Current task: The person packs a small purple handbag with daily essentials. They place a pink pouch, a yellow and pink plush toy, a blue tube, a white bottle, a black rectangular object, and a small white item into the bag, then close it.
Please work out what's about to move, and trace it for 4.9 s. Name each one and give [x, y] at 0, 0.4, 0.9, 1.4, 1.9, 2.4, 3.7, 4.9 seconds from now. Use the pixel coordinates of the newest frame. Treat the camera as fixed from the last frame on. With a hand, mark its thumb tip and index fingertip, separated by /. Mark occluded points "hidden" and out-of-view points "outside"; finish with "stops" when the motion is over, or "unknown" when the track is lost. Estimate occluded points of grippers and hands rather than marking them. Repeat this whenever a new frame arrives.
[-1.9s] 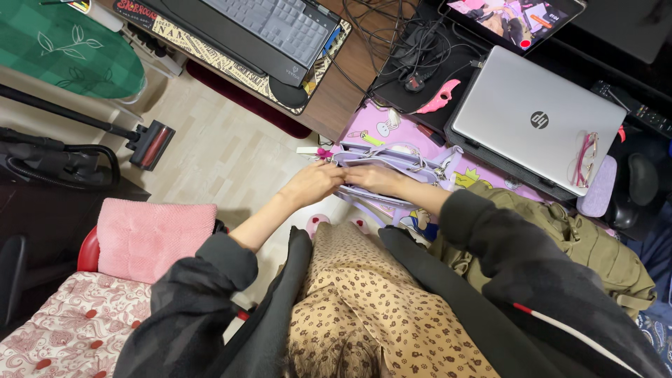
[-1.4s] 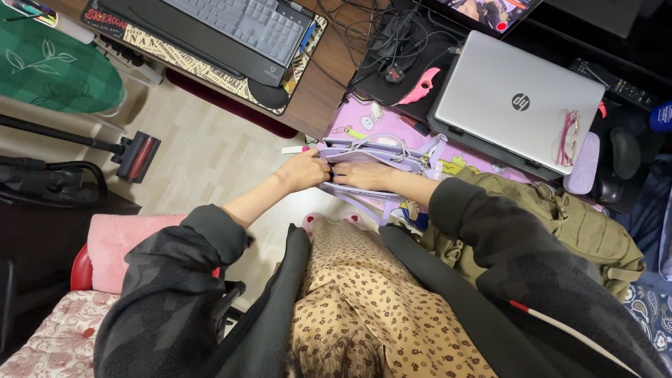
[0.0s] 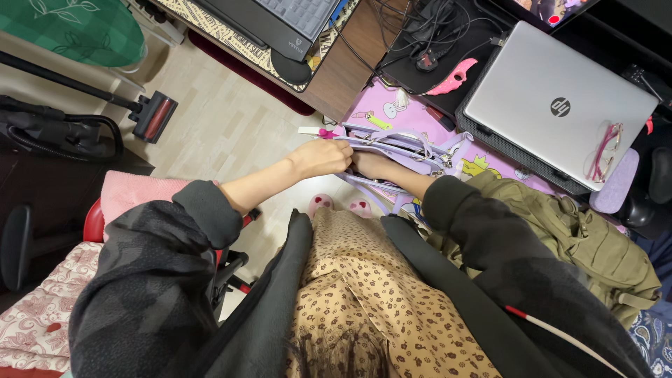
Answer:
small black rectangular object: [445, 123] [445, 123] [445, 123] [445, 123] [436, 119] [426, 116] [439, 131] [358, 152]
small yellow-green clipper: [379, 122] [379, 122] [379, 122] [379, 122] [379, 122] [394, 128] hidden [388, 120]
left hand: [339, 162]/[339, 160] [345, 174]/[343, 168] [348, 168]/[344, 169] [357, 172]/[353, 166] [425, 115]/[420, 117] [385, 116]/[385, 117] [385, 178]/[390, 133] [379, 136]/[382, 116]
right hand: [349, 166]/[348, 165] [357, 165]/[357, 165] [363, 166]/[364, 164] [442, 181]/[422, 175] [428, 143]/[432, 119] [430, 131]/[426, 112] [457, 140]/[453, 134] [380, 164]/[368, 156]

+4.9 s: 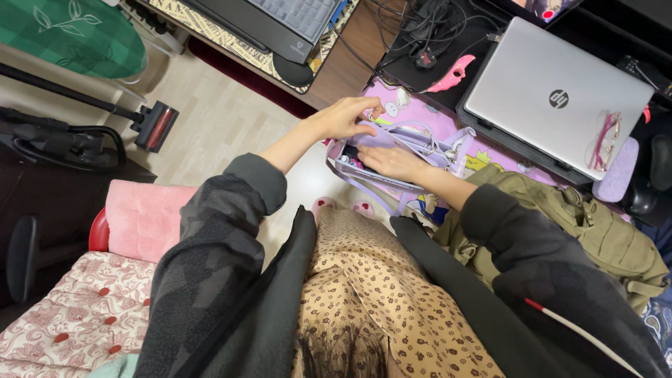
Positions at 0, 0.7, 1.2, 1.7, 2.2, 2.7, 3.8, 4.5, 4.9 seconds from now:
small purple handbag: [394, 160] [396, 158] [397, 161] [391, 163] [385, 169] [381, 167] [396, 163] stops
small yellow-green clipper: [381, 122] [381, 122] [381, 122] [381, 122] [381, 122] hidden [370, 175] [366, 167] [358, 170]
left hand: [372, 135]/[375, 115] [374, 134]/[372, 118] [379, 145]/[394, 123] [390, 159]/[425, 146] [382, 175]/[405, 156] [380, 160]/[406, 142] [346, 169]/[377, 161] [362, 152]/[379, 153] [363, 150]/[379, 155]
right hand: [375, 164]/[362, 156] [360, 161]/[349, 153] [383, 167]/[363, 169] [493, 177]/[485, 173] [447, 124]/[449, 120] [379, 123]/[372, 109] [376, 186]/[372, 173] [361, 173]/[359, 162] [355, 174]/[354, 166]

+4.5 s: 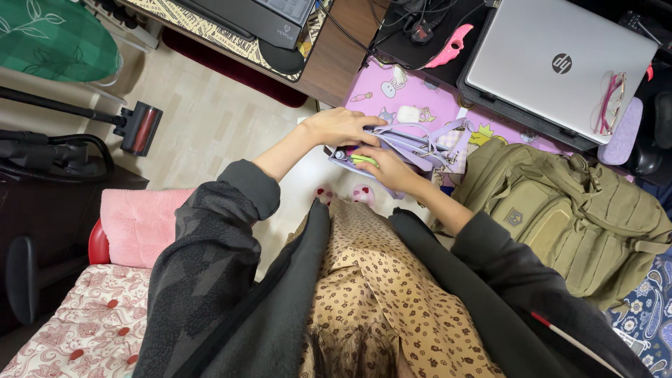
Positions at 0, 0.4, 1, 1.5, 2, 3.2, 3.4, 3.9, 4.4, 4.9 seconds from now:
small purple handbag: [394, 150] [392, 151] [392, 151] [392, 150] [386, 151] [388, 157] [390, 156] [380, 161] [384, 164] [386, 167]
small yellow-green clipper: [363, 160] [355, 162] [350, 162] hidden hidden hidden hidden hidden hidden hidden
white earbud case: [408, 114] [408, 114] [408, 114] [408, 114] [408, 114] [458, 103] [467, 110] [441, 143] [384, 182] [395, 183]
left hand: [358, 145]/[376, 144] [359, 143]/[376, 146] [354, 143]/[373, 144] [352, 141]/[373, 145] [357, 148]/[378, 133] [384, 149]/[389, 126] [392, 149]/[400, 133] [392, 129]/[389, 127] [383, 147]/[385, 133] [369, 148]/[389, 137]
right hand: [359, 166]/[355, 155] [353, 167]/[351, 159] [353, 168]/[343, 157] [343, 163]/[344, 161] [383, 191]/[362, 184] [466, 107]/[459, 92] [468, 121]/[473, 105] [435, 151]/[445, 141] [387, 188]/[389, 169] [394, 188]/[397, 175]

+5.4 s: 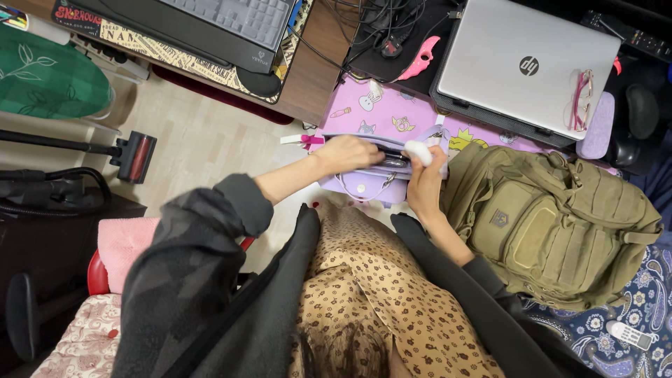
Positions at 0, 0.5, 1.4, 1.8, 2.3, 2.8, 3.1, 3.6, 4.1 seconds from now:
white earbud case: [418, 152] [426, 153] [431, 152] [435, 153] [428, 152] [405, 153] [397, 151] [344, 147] hidden
left hand: [366, 162]/[382, 153] [398, 157]/[398, 153] [389, 158]/[389, 156] [380, 162]/[397, 149] [377, 155]/[378, 150] [393, 168]/[397, 154] [356, 170]/[343, 158] [345, 185]/[348, 160] [343, 182]/[348, 158]
right hand: [415, 158]/[426, 148] [428, 156]/[434, 148] [435, 155]/[436, 146] [440, 156]/[439, 147] [433, 157]/[434, 147] [410, 160]/[416, 148] [399, 159]/[404, 143] [352, 156]/[350, 143] [340, 151]/[337, 146]

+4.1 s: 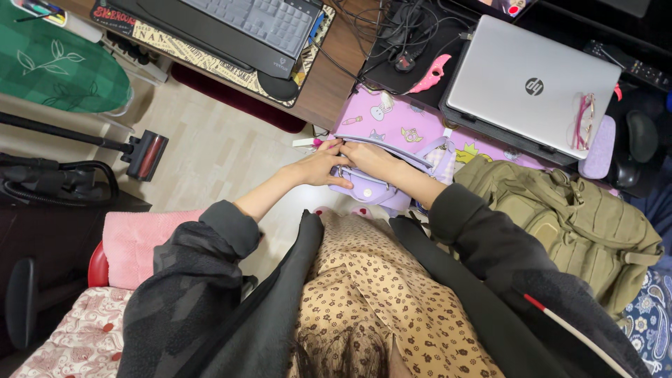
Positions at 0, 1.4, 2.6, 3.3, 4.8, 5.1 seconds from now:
curved pink plastic tool: [430, 75] [425, 72] [430, 125] [366, 169] [387, 147] [387, 147]
small white packet: [385, 101] [385, 101] [411, 90] [346, 158] hidden hidden
left hand: [348, 190]/[355, 166] [377, 143]/[378, 142] [416, 93]/[428, 94] [343, 150]/[361, 140] [358, 147]/[355, 141] [367, 143]/[363, 135]
right hand: [347, 160]/[344, 154] [424, 72]/[446, 65] [436, 115]/[427, 108] [370, 172]/[366, 155] [450, 132]/[450, 134] [450, 131]/[448, 130]

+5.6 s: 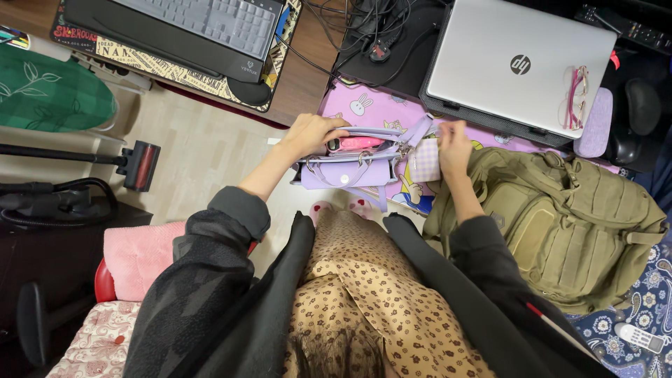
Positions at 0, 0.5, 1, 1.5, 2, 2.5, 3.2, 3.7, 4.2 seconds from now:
small purple handbag: [350, 160] [343, 160] [343, 158] [346, 160] [347, 162] [347, 160] [346, 162] [357, 161] [364, 169]
thin white strip: [436, 128] [351, 146] hidden hidden hidden hidden hidden hidden hidden
olive green backpack: [551, 226] [551, 226] [551, 226] [551, 226] [551, 226] [551, 226] [551, 226] [549, 231] [575, 244]
left hand: [346, 134]/[347, 124] [327, 135]/[334, 126] [329, 128]/[328, 125] [327, 127]/[331, 122] [330, 128]/[330, 126] [331, 126]/[331, 122] [331, 127]/[332, 123] [365, 136]/[367, 134] [393, 150]/[394, 146]
right hand: [441, 125]/[446, 126] [366, 146]/[363, 141] [347, 137]/[346, 136] [344, 145]/[339, 144] [342, 153]/[344, 154] [343, 145]/[345, 146] [334, 146]/[335, 147] [439, 193]/[489, 177] [523, 229]/[551, 222]

